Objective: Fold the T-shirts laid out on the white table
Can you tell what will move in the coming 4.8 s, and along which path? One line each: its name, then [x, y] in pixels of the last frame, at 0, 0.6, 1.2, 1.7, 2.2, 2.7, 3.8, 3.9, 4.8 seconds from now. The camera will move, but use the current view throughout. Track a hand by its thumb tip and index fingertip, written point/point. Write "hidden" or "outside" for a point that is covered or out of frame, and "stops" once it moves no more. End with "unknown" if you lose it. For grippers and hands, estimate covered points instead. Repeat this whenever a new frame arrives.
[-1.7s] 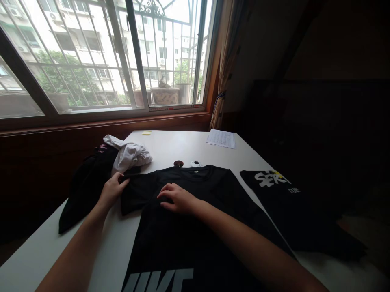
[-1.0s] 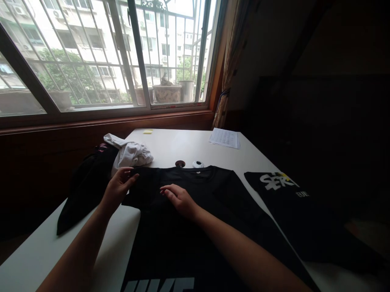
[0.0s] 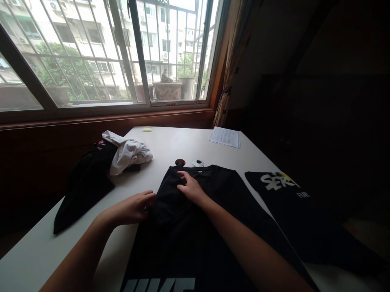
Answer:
left hand: [148, 213]/[152, 210] [146, 214]/[150, 216] [166, 207]/[170, 188] [176, 219]/[183, 200] [178, 221]/[181, 196] [173, 214]/[184, 202] unknown
right hand: [179, 186]/[178, 173] [166, 172]/[164, 164] [163, 172]/[162, 166] [165, 166]/[164, 163] [161, 171]/[164, 164] [162, 167]/[164, 163] [170, 164]/[166, 164] [174, 164]/[169, 163] [222, 187]/[223, 175]

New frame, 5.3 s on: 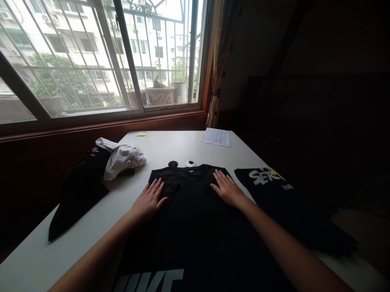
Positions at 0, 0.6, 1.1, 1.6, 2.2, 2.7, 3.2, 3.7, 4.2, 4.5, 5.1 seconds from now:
black Nike T-shirt: [193, 240] [187, 228] [187, 224] [188, 223] [187, 227] [187, 236] [185, 237] [178, 235] [176, 232] [176, 232] [178, 227]
left hand: [167, 199]/[165, 183] [164, 182]/[161, 170] [164, 177]/[161, 167] [170, 172]/[167, 164] unknown
right hand: [212, 185]/[214, 173] [205, 173]/[209, 165] unknown

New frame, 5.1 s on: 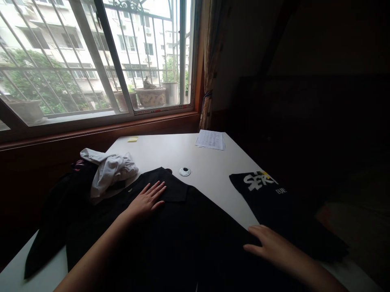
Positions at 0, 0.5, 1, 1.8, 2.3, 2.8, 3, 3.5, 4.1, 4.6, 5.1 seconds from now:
black Nike T-shirt: [174, 245] [180, 247] [186, 234] [188, 233] [197, 231] [195, 233] [193, 231] [190, 230] stops
left hand: [163, 203]/[167, 187] [164, 198]/[166, 183] [166, 188]/[161, 177] [157, 189]/[155, 179] [157, 198]/[151, 187] [152, 185]/[147, 176] [151, 185]/[144, 177] [148, 185]/[141, 177] stops
right hand: [246, 244]/[246, 236] [264, 228]/[263, 230] [242, 173]/[242, 172] [244, 175]/[245, 167] [237, 169]/[236, 163] [204, 180]/[203, 170] [179, 187]/[180, 175] [166, 191]/[166, 179] [204, 176]/[206, 166] [208, 174]/[209, 167] [209, 175]/[211, 167]

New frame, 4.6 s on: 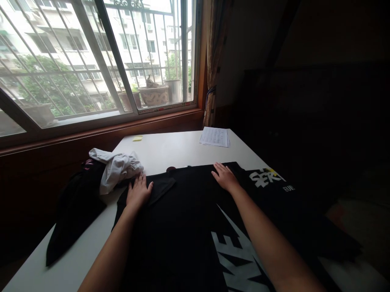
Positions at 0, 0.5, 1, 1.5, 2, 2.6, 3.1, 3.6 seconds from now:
black Nike T-shirt: [194, 229] [193, 228] [194, 227] [195, 228] [197, 231] [197, 236] [193, 232] [194, 237]
left hand: [152, 182]/[145, 175] [151, 183]/[145, 174] [151, 183]/[146, 173] [161, 191]/[162, 179] unknown
right hand: [212, 172]/[213, 165] [213, 173]/[215, 165] [215, 172]/[215, 166] [216, 172]/[214, 166] [215, 173]/[213, 167] [215, 174]/[217, 165] [230, 174]/[230, 166] [241, 177]/[235, 169]

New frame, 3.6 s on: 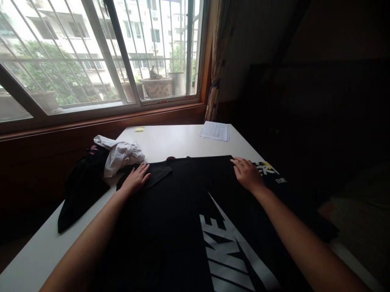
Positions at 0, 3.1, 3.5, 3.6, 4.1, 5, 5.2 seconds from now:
black Nike T-shirt: [189, 217] hidden [189, 200] [189, 198] [186, 196] [181, 196] [181, 197]

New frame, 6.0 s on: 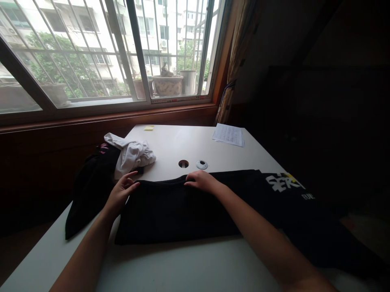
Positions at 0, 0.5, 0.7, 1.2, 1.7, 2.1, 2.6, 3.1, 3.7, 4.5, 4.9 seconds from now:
black Nike T-shirt: [198, 208] [199, 207] [200, 206] [201, 205] [200, 203] stops
left hand: [140, 184]/[137, 172] [142, 184]/[140, 172] [145, 186]/[145, 176] [144, 183]/[142, 183] [139, 182]/[139, 182] [139, 183]/[141, 180] [135, 181]/[139, 178] [194, 192]/[192, 178] [168, 182]/[166, 171] [156, 182]/[154, 172] [152, 185]/[152, 174]
right hand: [186, 185]/[186, 182] [241, 180]/[241, 177] [252, 175]/[254, 175] [255, 170]/[256, 171] [258, 168]/[260, 168] [256, 168]/[259, 168] [254, 169]/[255, 167] [217, 186]/[213, 174] [244, 180]/[245, 170] [252, 179]/[249, 171] [255, 178]/[252, 173]

